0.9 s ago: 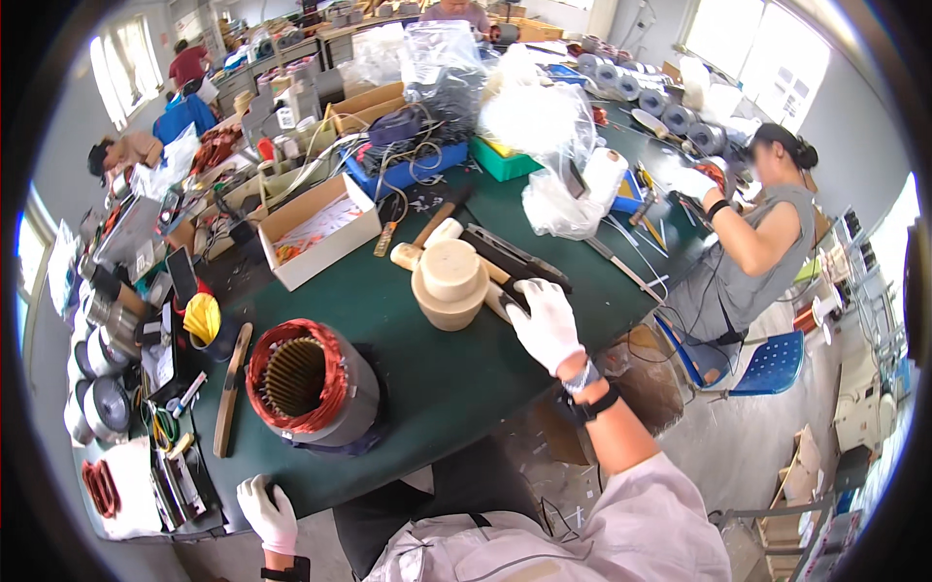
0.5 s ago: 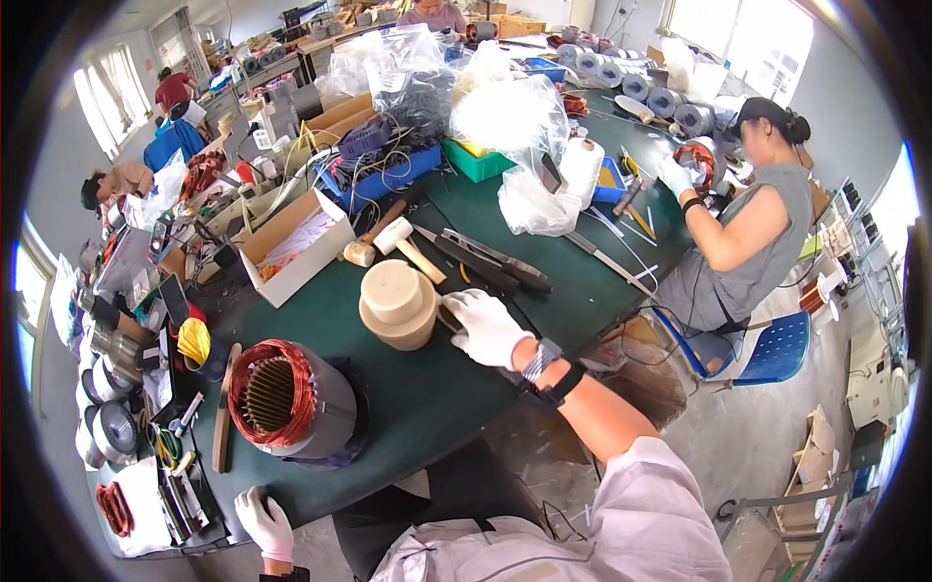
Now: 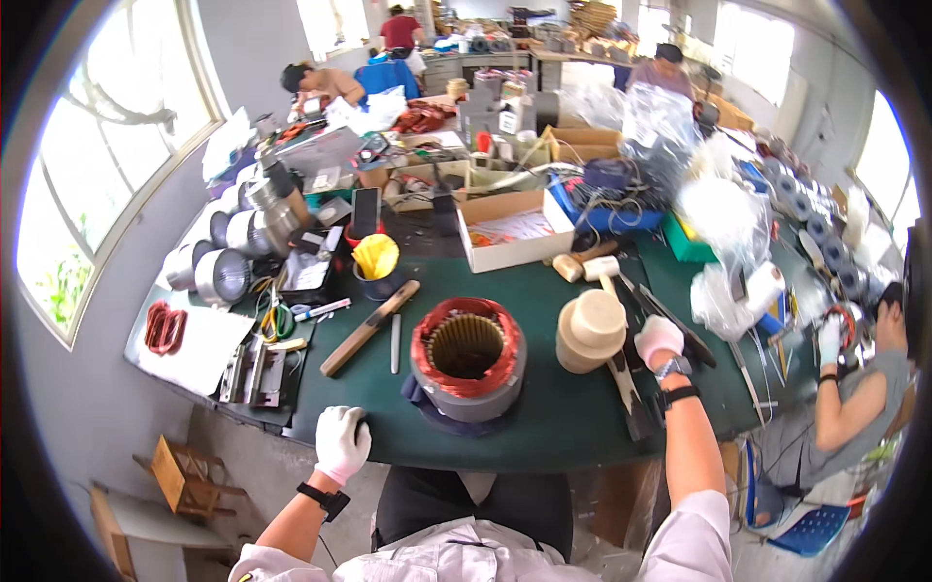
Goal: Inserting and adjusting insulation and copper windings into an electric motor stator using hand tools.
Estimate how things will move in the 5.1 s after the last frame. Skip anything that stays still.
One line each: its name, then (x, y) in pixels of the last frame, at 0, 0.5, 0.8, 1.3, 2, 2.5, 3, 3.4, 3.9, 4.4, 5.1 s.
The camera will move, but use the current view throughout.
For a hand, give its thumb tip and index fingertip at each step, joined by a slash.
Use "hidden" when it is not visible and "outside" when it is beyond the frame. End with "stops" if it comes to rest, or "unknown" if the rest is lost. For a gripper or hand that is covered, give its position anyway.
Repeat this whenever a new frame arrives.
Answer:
small metal scissors: hidden (700, 327) (594, 388) (510, 390) (505, 391) (538, 386) (545, 395) (509, 387) (511, 387) (519, 383) (529, 378)
left hand: (361, 425)/(361, 414) (366, 415)/(365, 395) (457, 386)/(464, 357) (467, 368)/(464, 366) (476, 361)/(476, 350) (464, 343)/(460, 338) (454, 356)/(443, 355) (461, 368)/(456, 367) (458, 354)/(445, 353) (467, 352)/(455, 352) (454, 348)/(451, 348)
right hand: (643, 335)/(647, 337) (698, 346)/(701, 348) (600, 405)/(599, 399) (516, 408)/(526, 417) (512, 409)/(524, 411) (530, 397)/(557, 393) (546, 408)/(566, 413) (521, 406)/(527, 408) (514, 396)/(535, 394) (505, 377)/(522, 373) (531, 391)/(547, 392)

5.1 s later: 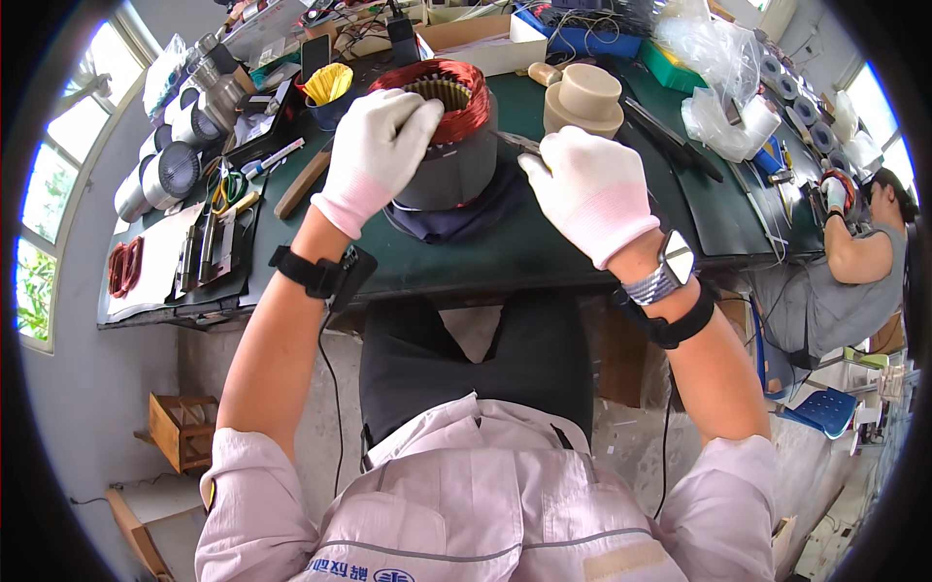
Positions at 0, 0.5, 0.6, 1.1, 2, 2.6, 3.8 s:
small metal scissors: (524, 144) (497, 139) (489, 138) hidden hidden (514, 149) (550, 168)
left hand: (427, 111)/(423, 117) (439, 103)/(426, 120) (434, 103)/(426, 117) (429, 96)/(436, 101) (434, 104)/(439, 109) (421, 116)/(423, 119) (438, 147)/(427, 136)
right hand: (530, 158)/(549, 164) (498, 117)/(512, 119) (502, 142)/(526, 142) (467, 125)/(474, 121) (469, 132)/(482, 128) (523, 162)/(542, 171) (553, 188)/(572, 196)

